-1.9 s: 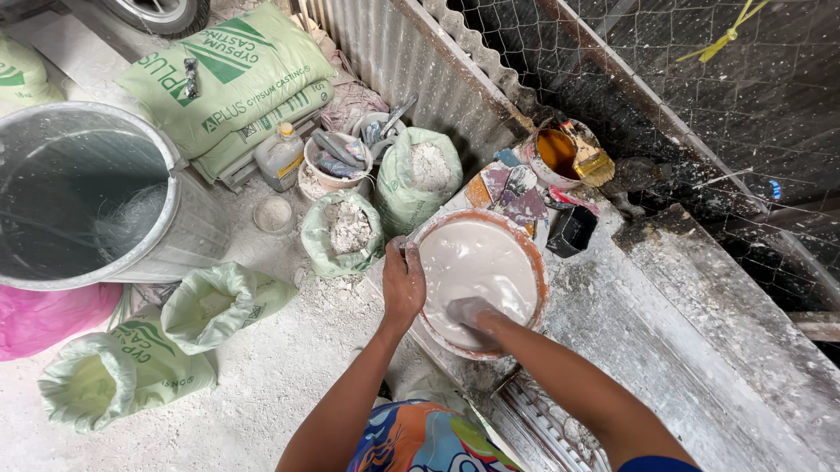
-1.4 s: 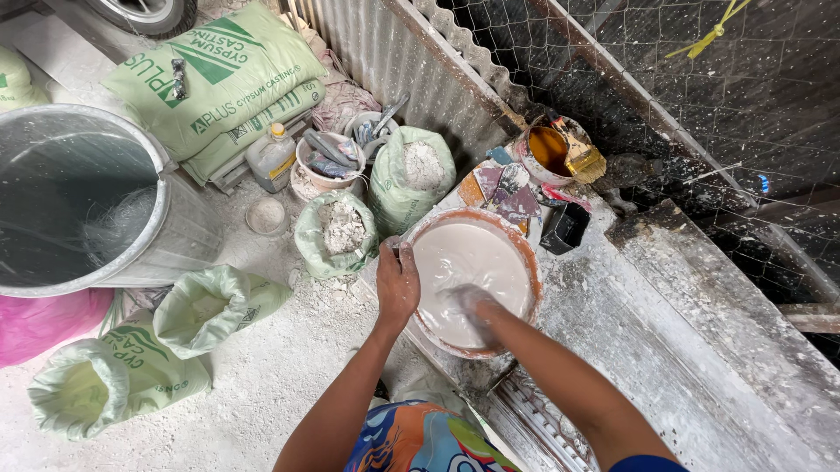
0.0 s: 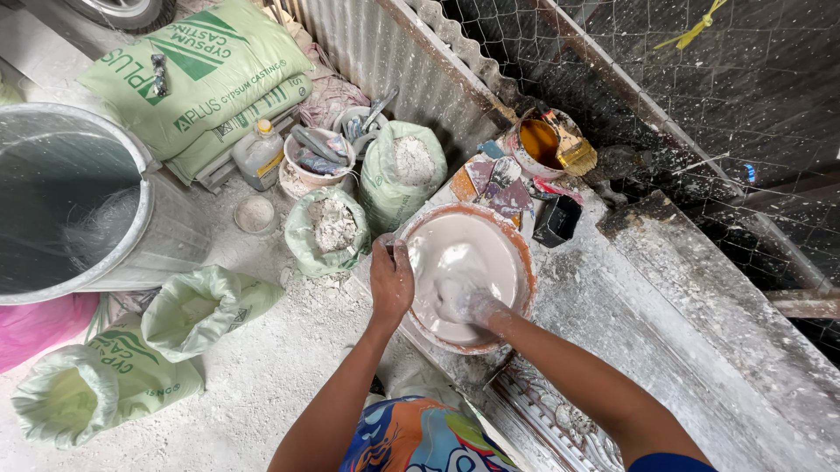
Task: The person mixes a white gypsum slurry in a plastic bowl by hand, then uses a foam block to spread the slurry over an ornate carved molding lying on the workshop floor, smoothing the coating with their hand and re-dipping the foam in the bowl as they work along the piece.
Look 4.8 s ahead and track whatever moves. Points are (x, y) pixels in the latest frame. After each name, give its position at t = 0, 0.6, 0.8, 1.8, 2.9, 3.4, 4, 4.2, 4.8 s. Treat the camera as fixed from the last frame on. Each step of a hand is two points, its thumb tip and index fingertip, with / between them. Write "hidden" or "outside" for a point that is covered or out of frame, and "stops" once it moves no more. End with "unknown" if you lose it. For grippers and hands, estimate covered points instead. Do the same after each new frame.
right hand: (435, 301)/(440, 295) (435, 317)/(440, 313) (433, 311)/(435, 302) (441, 295)/(442, 280) (449, 287)/(448, 269) (445, 320)/(440, 303) (444, 306)/(446, 290) (443, 322)/(444, 307) (464, 308)/(463, 296)

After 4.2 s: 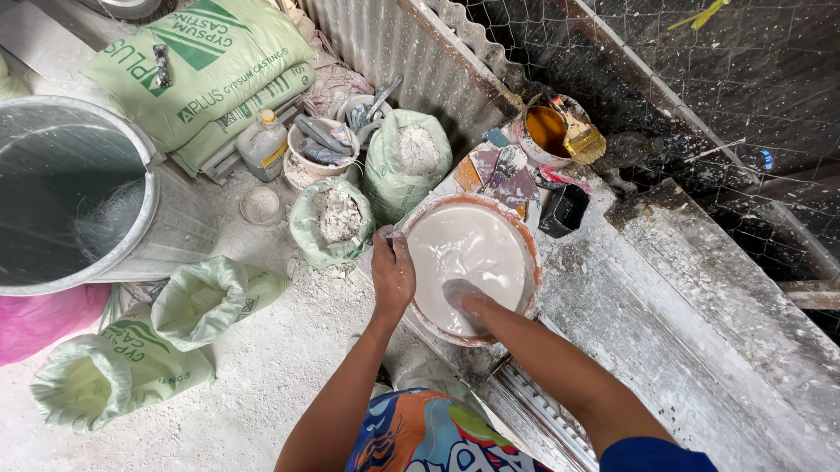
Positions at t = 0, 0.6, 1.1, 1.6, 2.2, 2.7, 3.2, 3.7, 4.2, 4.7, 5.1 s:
black plastic scoop: (563, 210) (563, 210) (563, 210) (563, 210) (563, 210) (563, 210) (563, 210) (516, 204) (493, 212) (429, 243) (428, 252)
left hand: (399, 234)/(394, 226) (398, 233)/(391, 226) (401, 236)/(397, 229) (399, 239)/(395, 230) (400, 242)/(398, 235) (383, 246)/(376, 234) (493, 243)/(473, 212) (494, 192)/(484, 195) (456, 195)/(445, 172) (412, 254)/(425, 231) (429, 244)/(411, 233)
right hand: (448, 312)/(450, 297) (469, 298)/(469, 287) (456, 304)/(458, 299) (438, 288)/(436, 285) (474, 267)/(461, 265) (459, 252)/(462, 261) (524, 318)/(523, 311) (599, 449)/(596, 445) (574, 389)/(570, 386) (549, 374)/(546, 370) (557, 405)/(553, 400)

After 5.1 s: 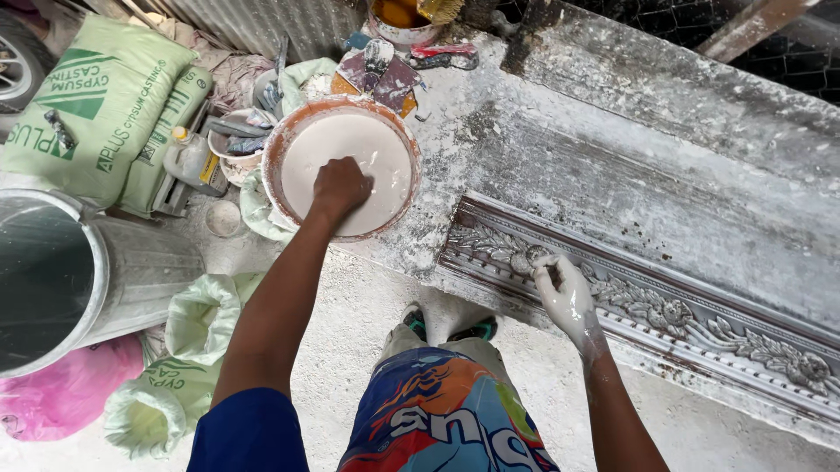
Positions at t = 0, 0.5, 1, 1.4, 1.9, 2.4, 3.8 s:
black plastic scoop: (364, 184) (349, 158) (345, 154) (420, 157) (473, 230) (446, 232) (674, 303)
left hand: (368, 178)/(350, 176) (326, 164)/(327, 150) (307, 160)/(308, 147) (375, 162)/(384, 143) (446, 227)/(451, 213) (419, 230)/(422, 211) (622, 286)/(632, 270)
right hand: (539, 269)/(535, 267) (554, 270)/(549, 267) (548, 281)/(545, 280) (560, 304)/(555, 302) (590, 350)/(588, 344) (585, 358)/(584, 351) (715, 462)/(710, 453)

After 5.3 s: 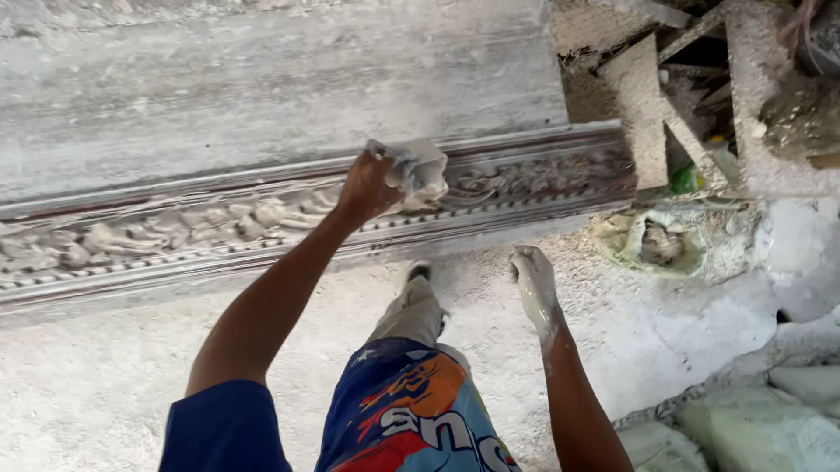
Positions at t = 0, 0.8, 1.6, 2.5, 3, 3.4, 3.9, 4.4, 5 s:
black plastic scoop: (417, 168) (548, 159) (393, 183) (105, 184) outside outside outside outside outside
left hand: (411, 191)/(400, 159) (543, 190)/(535, 162) (414, 186)/(396, 170) (156, 193)/(148, 184) outside outside outside outside outside
right hand: (516, 255)/(513, 251) (608, 180)/(594, 155) (564, 131)/(549, 118) (225, 146)/(212, 136) (20, 182)/(12, 173) outside outside outside outside

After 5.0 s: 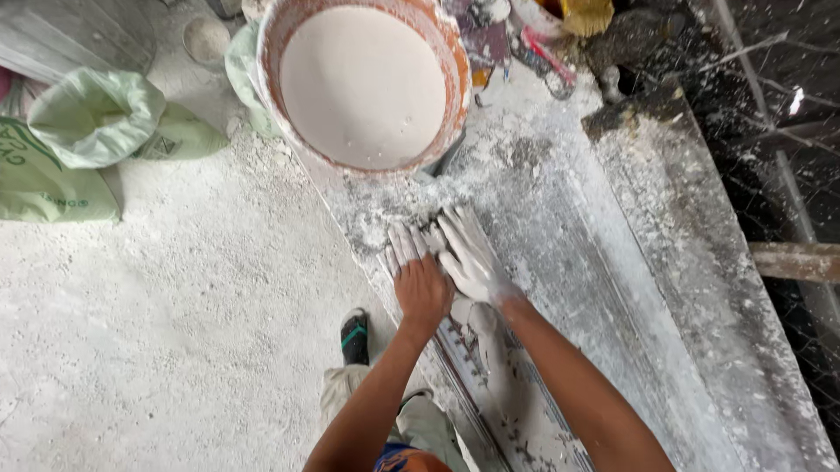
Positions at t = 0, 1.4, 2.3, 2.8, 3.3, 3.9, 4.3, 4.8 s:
left hand: (445, 275)/(430, 260) outside outside outside outside outside outside outside
right hand: (450, 250)/(447, 216) outside/(601, 466) outside outside outside outside outside outside

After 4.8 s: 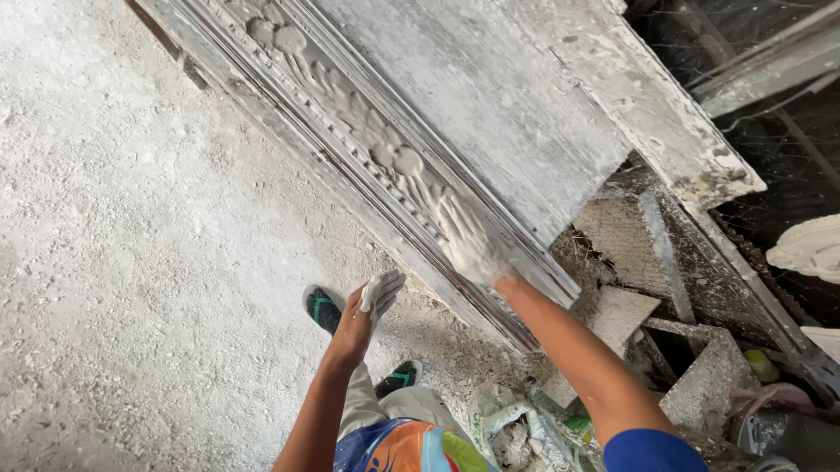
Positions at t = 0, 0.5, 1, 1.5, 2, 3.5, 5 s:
left hand: (373, 282)/(396, 273) (325, 221)/(353, 217) (329, 207)/(354, 207) (313, 198)/(336, 197) (290, 195)/(311, 192) (175, 110)/(207, 119) outside
right hand: (439, 242)/(442, 204) (415, 214)/(420, 179) (407, 208)/(405, 184) (399, 222)/(401, 185) (320, 132)/(326, 94) (266, 59)/(270, 18) (224, 13)/outside

